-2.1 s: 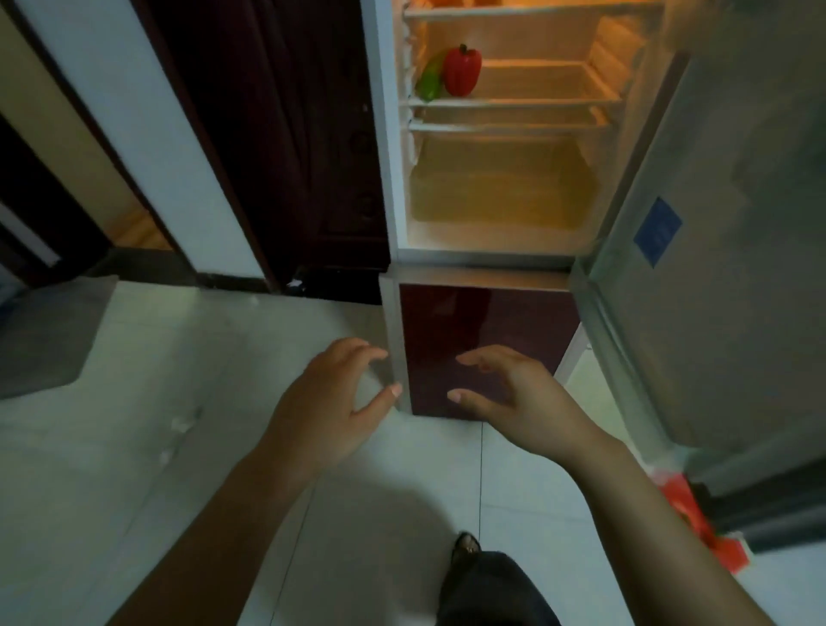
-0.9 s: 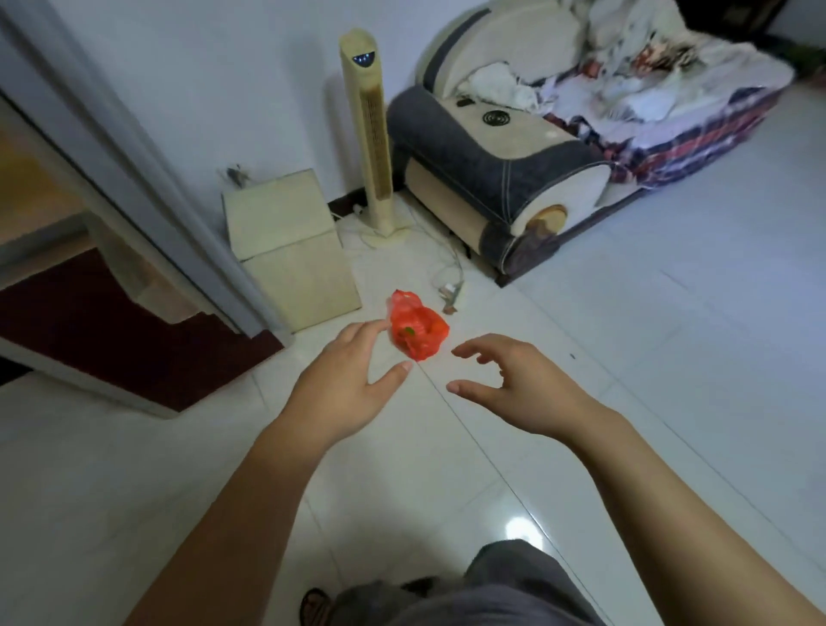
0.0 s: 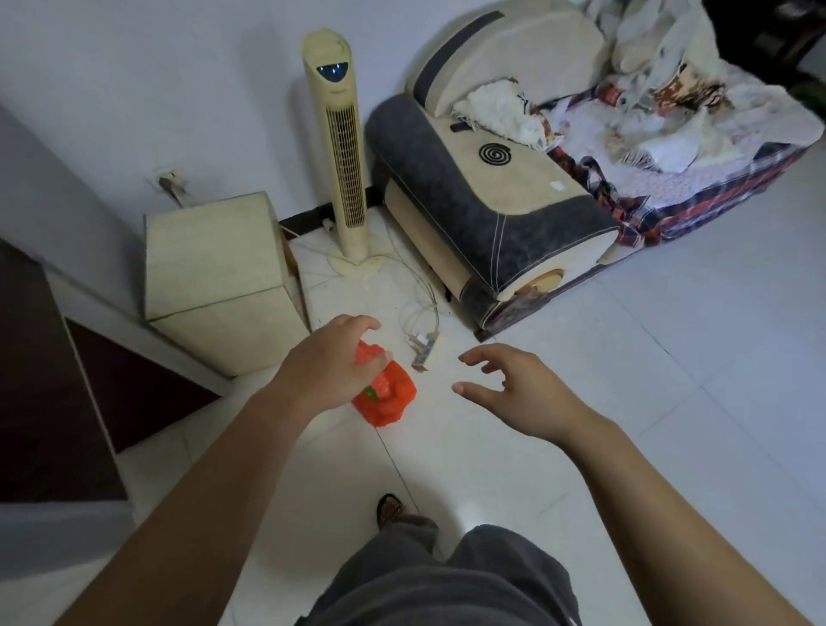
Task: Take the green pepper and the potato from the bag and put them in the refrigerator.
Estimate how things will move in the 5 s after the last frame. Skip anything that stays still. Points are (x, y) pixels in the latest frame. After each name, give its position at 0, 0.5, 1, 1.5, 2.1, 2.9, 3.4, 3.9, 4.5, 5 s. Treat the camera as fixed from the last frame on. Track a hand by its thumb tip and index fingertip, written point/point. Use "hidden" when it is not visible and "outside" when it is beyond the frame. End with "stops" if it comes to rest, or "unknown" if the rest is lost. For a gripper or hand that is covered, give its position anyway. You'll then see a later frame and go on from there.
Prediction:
green bell pepper: (370, 392) (370, 392) (370, 392) (370, 392) (370, 392) (377, 382) (379, 379) (377, 380) (351, 399) (350, 410)
left hand: (390, 348)/(381, 318) (331, 313)/(311, 303) (347, 338)/(332, 338) (371, 390)/(357, 387) (392, 402)/(360, 392) (379, 406)/(360, 397) (362, 400)/(354, 392) (374, 392)/(360, 380) (364, 401)/(339, 397) (361, 409)/(343, 409)
right hand: (452, 383)/(456, 357) (397, 297)/(391, 285) (385, 315)/(376, 311) (361, 368)/(348, 363) (381, 375)/(376, 373) (386, 387)/(364, 381) (391, 377)/(371, 377) (380, 381)/(373, 375) (375, 386)/(359, 381) (373, 404)/(361, 396)

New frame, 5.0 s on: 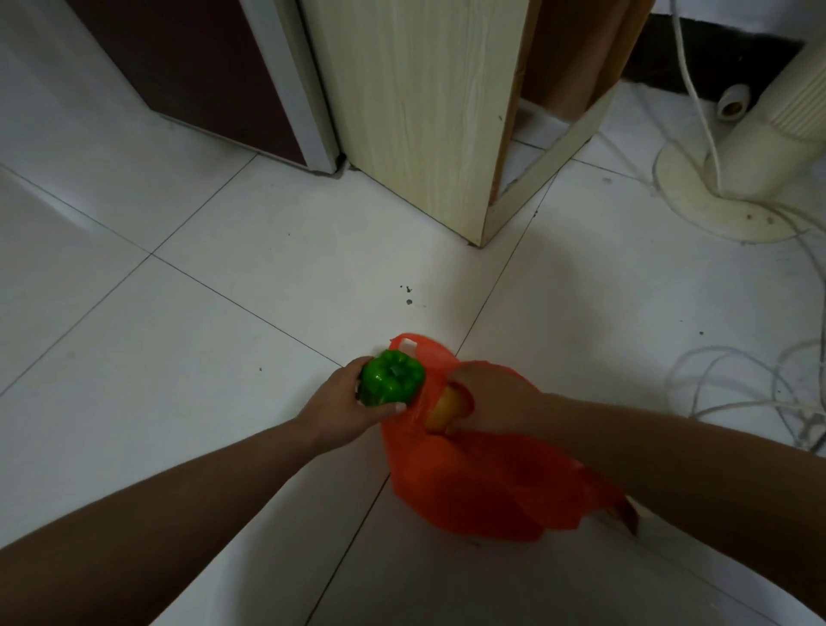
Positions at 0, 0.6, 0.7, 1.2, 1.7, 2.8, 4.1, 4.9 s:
yellow potato: (447, 408) (457, 421) (447, 419) (487, 440) (477, 410) hidden hidden hidden
right hand: (440, 427)/(445, 385) (455, 432)/(440, 395) (449, 436)/(430, 394) (499, 449)/(479, 397) (469, 429)/(464, 364) unknown

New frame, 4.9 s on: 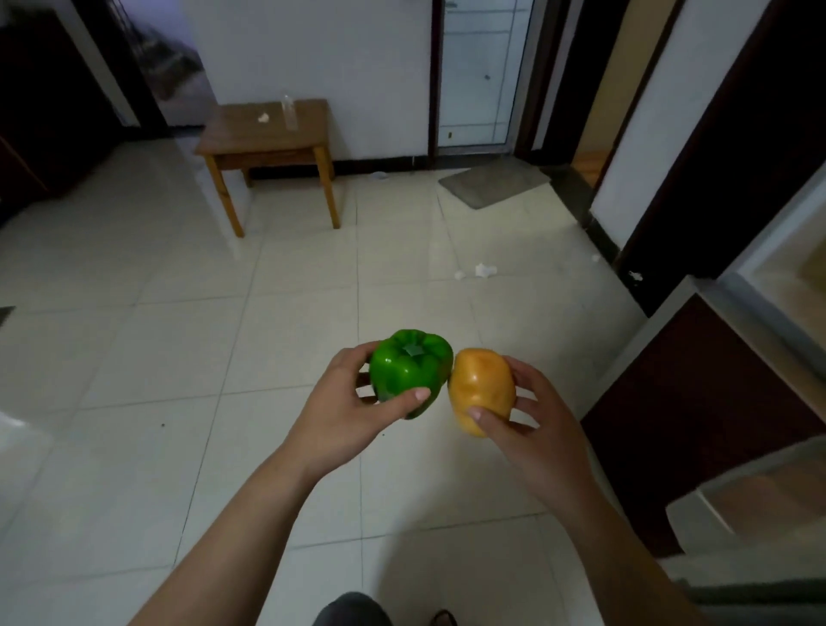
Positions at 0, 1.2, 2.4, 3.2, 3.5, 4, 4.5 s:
green bell pepper: (410, 369) outside outside outside outside outside outside
yellow potato: (481, 388) outside outside outside outside stops
left hand: (423, 389)/(398, 339) outside outside outside outside outside outside
right hand: (470, 413)/(500, 359) outside outside outside outside outside outside

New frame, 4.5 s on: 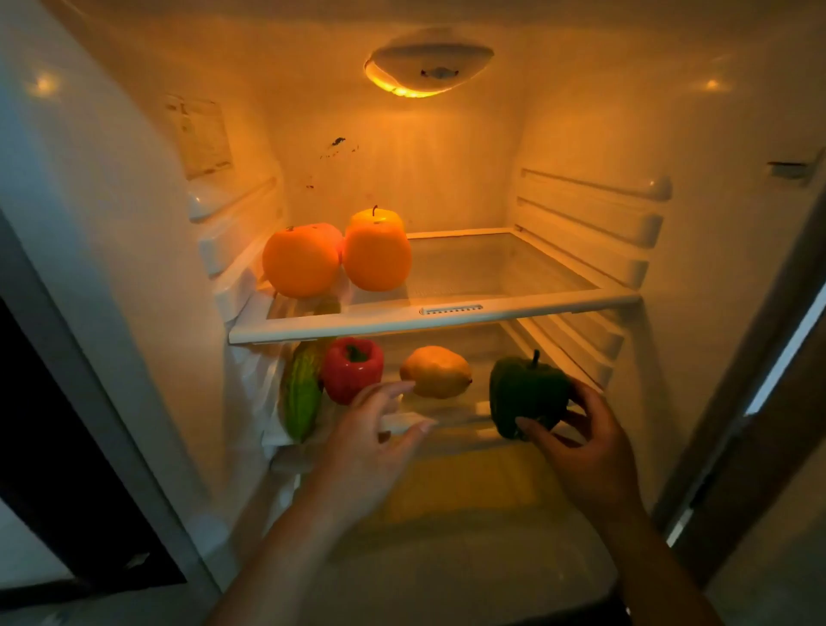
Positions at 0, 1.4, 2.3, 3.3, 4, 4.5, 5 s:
green bell pepper: (528, 395) (491, 369) (422, 365) (415, 366) stops
yellow potato: (436, 372) (429, 358) (379, 349) stops
left hand: (430, 421)/(425, 383) (408, 407)/(417, 364) (358, 391)/(332, 342) (353, 393)/(334, 347) (355, 413)/(342, 368) (361, 468)/(363, 425) (348, 607)/(343, 559)
right hand: (523, 427)/(551, 376) (485, 388)/(514, 343) (410, 389)/(439, 336) (406, 402)/(436, 351) (414, 414)/(447, 366) (402, 486)/(427, 441) (400, 615)/(411, 567)

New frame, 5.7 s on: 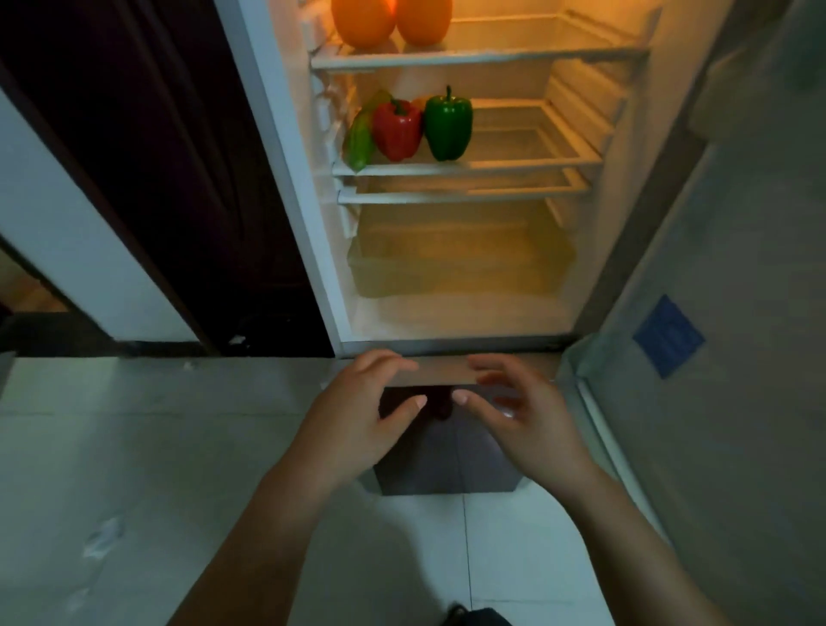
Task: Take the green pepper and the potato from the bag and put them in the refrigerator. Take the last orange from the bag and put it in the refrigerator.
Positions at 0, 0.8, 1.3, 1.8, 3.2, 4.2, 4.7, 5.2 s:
left hand: (426, 393)/(422, 359) outside unknown
right hand: (455, 396)/(465, 362) outside unknown

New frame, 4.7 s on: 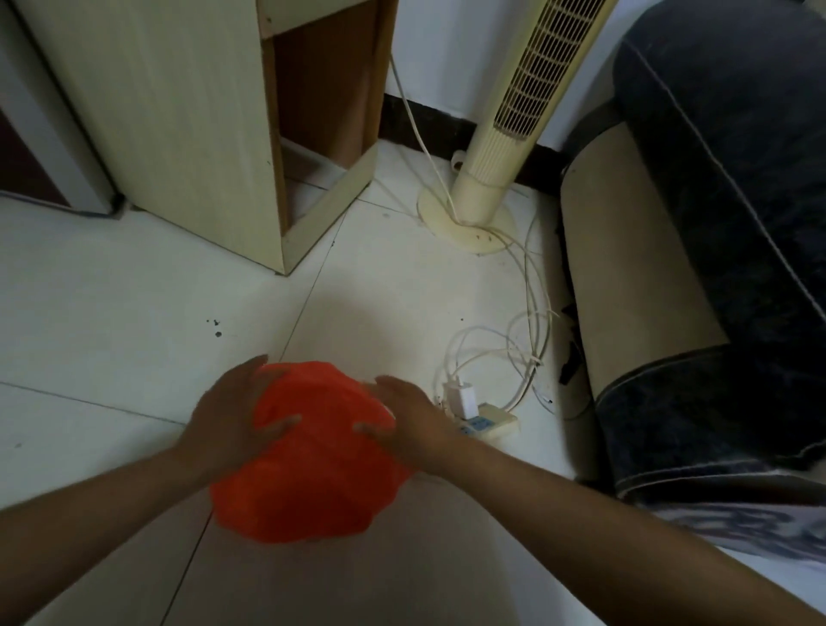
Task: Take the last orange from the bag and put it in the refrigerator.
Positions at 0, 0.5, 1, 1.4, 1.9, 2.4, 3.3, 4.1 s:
orange: hidden (283, 488) (288, 495) (278, 450) (275, 460) (286, 456) (266, 431) (297, 448)
red plastic bag: (310, 454) (324, 460) (327, 475) (324, 458) (329, 467) (327, 469) (300, 466) (293, 464)
left hand: (302, 419)/(283, 366) (307, 539)/(286, 434) (260, 547)/(274, 478) (241, 494)/(266, 424) (282, 483)/(259, 417) (274, 497)/(271, 420) (242, 538)/(235, 428) (232, 517)/(232, 419)
right hand: (353, 423)/(360, 384) (369, 460)/(381, 424) (372, 468)/(379, 426) (360, 450)/(366, 412) (314, 420)/(316, 378) (325, 430)/(330, 404) (263, 447)/(261, 396) (299, 474)/(289, 411)

